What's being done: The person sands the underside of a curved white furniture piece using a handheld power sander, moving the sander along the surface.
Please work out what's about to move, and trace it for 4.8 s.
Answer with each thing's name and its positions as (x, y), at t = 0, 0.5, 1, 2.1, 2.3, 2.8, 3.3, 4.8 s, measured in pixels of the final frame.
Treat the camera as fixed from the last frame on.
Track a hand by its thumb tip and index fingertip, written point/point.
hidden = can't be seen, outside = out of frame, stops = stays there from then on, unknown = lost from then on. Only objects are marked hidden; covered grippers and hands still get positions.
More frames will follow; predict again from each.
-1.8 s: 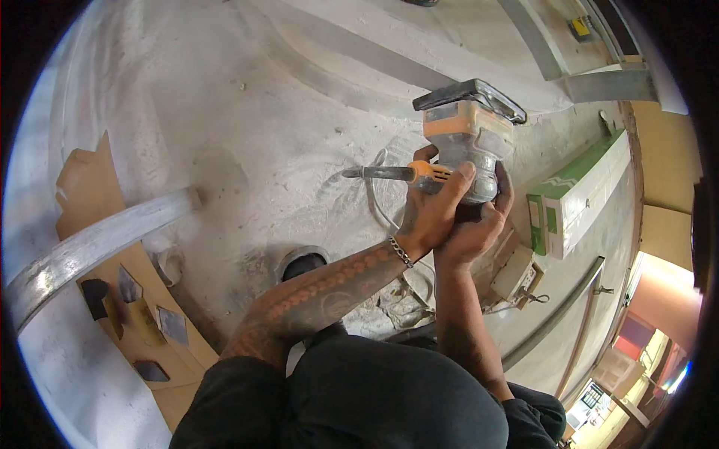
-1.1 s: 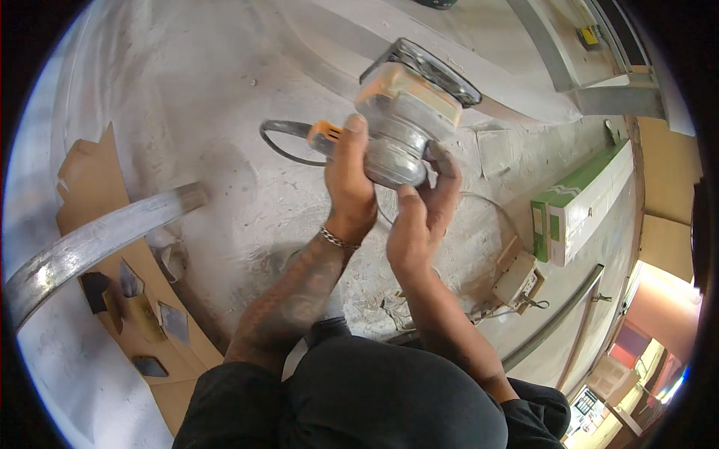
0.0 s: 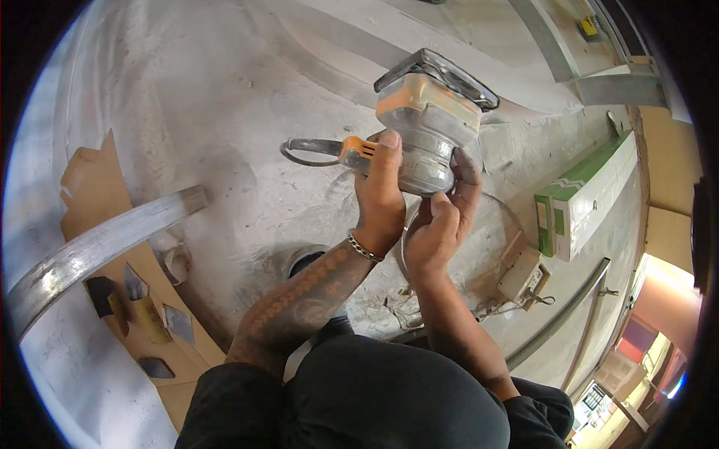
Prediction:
orange and gray power sander: (428, 121) (466, 137) (433, 124) (352, 84) (365, 92) (440, 125) (377, 93) (472, 137)
left hand: (380, 130)/(410, 129) (464, 162)/(439, 138) (412, 137)/(418, 130) (286, 101)/(305, 89) (290, 99)/(323, 93) (416, 139)/(417, 132) (322, 112)/(330, 94) (471, 163)/(447, 140)
right hand: (434, 194)/(458, 150) (484, 204)/(495, 163) (445, 195)/(466, 151) (336, 161)/(374, 119) (352, 167)/(387, 126) (451, 196)/(469, 155) (365, 168)/(404, 124) (492, 203)/(498, 164)

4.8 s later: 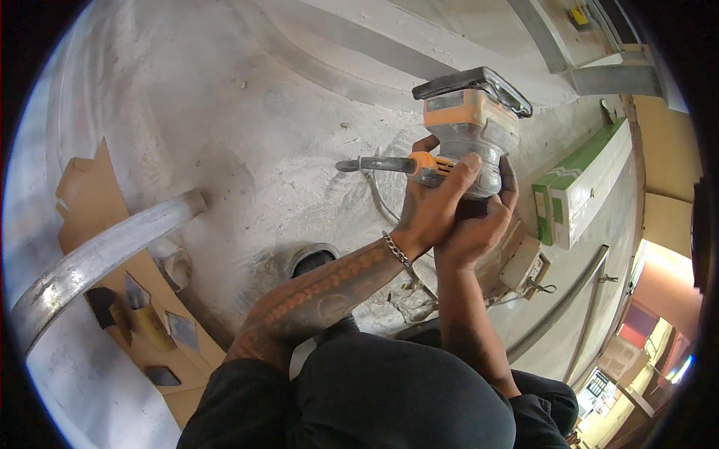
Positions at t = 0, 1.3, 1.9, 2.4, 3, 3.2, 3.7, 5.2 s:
orange and gray power sander: (471, 130) (358, 84) (423, 110) (430, 115) (408, 104) (374, 89) (378, 90) (383, 93)
left hand: (471, 156)/(445, 133) (273, 91)/(306, 82) (369, 121)/(393, 119) (384, 125)/(400, 121) (349, 110)/(370, 106) (291, 97)/(317, 82) (297, 106)/(321, 89) (315, 120)/(334, 89)
right hand: (493, 194)/(497, 156) (353, 159)/(384, 113) (440, 181)/(455, 138) (449, 184)/(464, 143) (423, 174)/(443, 133) (370, 160)/(404, 116) (373, 161)/(406, 120) (389, 156)/(417, 119)

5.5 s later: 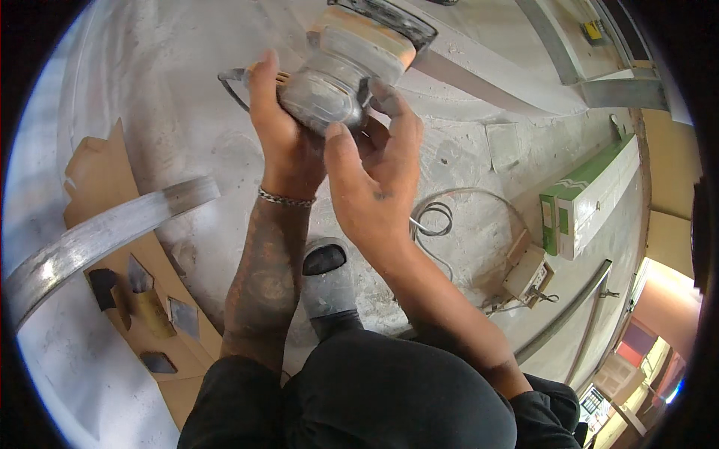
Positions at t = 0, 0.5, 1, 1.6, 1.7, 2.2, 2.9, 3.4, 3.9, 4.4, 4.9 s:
orange and gray power sander: (351, 62) (387, 79) (431, 106) (370, 72) (357, 71) (404, 93) (440, 107) (373, 75) (428, 103) (381, 78) (334, 54)
left hand: (273, 55)/(302, 51) (314, 70)/(341, 67) (375, 101)/(409, 104) (301, 67)/(320, 75) (286, 54)/(302, 67) (336, 98)/(362, 84) (407, 111)/(432, 118) (301, 56)/(354, 51) (390, 107)/(418, 119) (330, 78)/(382, 93) (311, 59)/(314, 68)
right hand: (336, 132)/(380, 87) (375, 150)/(414, 108) (441, 177)/(458, 132) (357, 140)/(400, 101) (343, 138)/(385, 96) (404, 159)/(440, 120) (455, 176)/(471, 135) (373, 139)/(402, 102) (429, 169)/(458, 135) (383, 140)/(417, 105) (331, 121)/(368, 74)

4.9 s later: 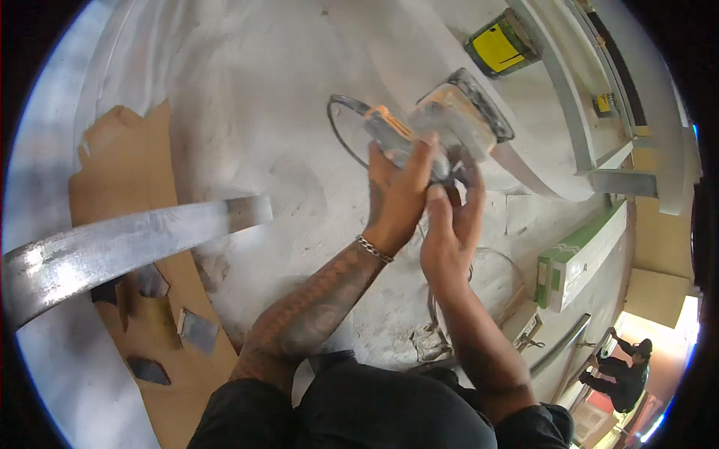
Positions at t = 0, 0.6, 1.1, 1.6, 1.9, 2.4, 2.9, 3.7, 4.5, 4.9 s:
orange and gray power sander: (445, 132) (390, 66) (421, 110) (455, 151) (475, 176) (447, 147) (400, 88) (447, 138) (458, 152) (426, 114)
left hand: (436, 135)/(414, 133) (349, 39)/(351, 53) (396, 98)/(379, 99) (452, 167)/(410, 143) (484, 206)/(448, 174) (440, 154)/(408, 143) (366, 69)/(358, 73) (442, 150)/(398, 129) (456, 161)/(418, 151) (397, 103)/(381, 106)

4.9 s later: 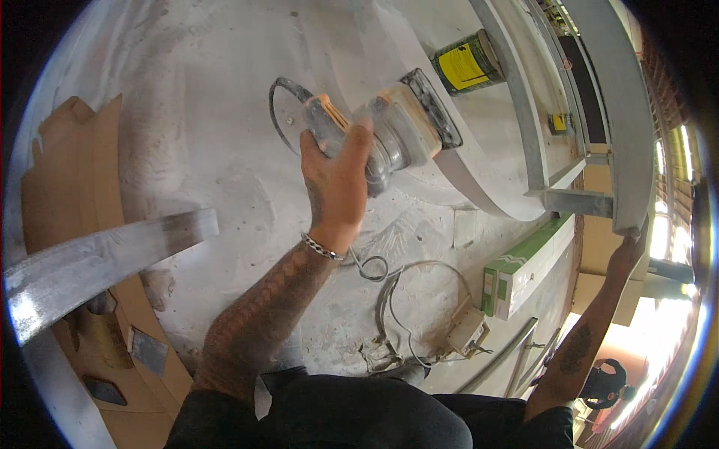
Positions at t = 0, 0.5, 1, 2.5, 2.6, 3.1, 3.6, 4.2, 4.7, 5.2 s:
orange and gray power sander: (391, 132) (357, 86) (368, 96) (347, 66) (346, 61) (369, 90) (397, 138) (408, 151) (368, 87) (379, 104)
left hand: (363, 120)/(344, 119) (316, 56)/(322, 60) (333, 68)/(325, 74) (310, 29)/(316, 39) (310, 21)/(315, 34) (332, 60)/(328, 66) (378, 134)/(347, 126) (396, 153)/(361, 136) (332, 55)/(322, 62) (347, 79)/(330, 84)

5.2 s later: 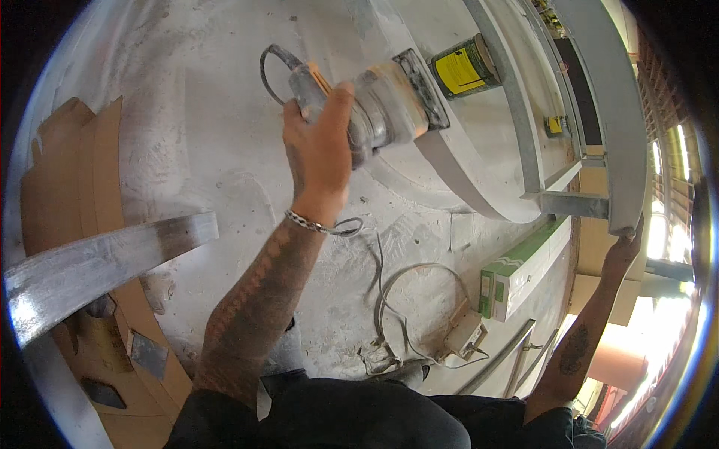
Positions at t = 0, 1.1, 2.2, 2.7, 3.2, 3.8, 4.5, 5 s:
orange and gray power sander: (377, 110) (391, 136) (411, 167) (418, 180) (383, 130) (341, 63) (350, 76) (371, 108)
left hand: (347, 86)/(330, 90) (371, 122)/(347, 121) (401, 168)/(366, 155) (412, 188)/(379, 177) (357, 113)/(339, 116) (304, 22)/(314, 33) (317, 41)/(312, 53) (338, 89)/(324, 93)

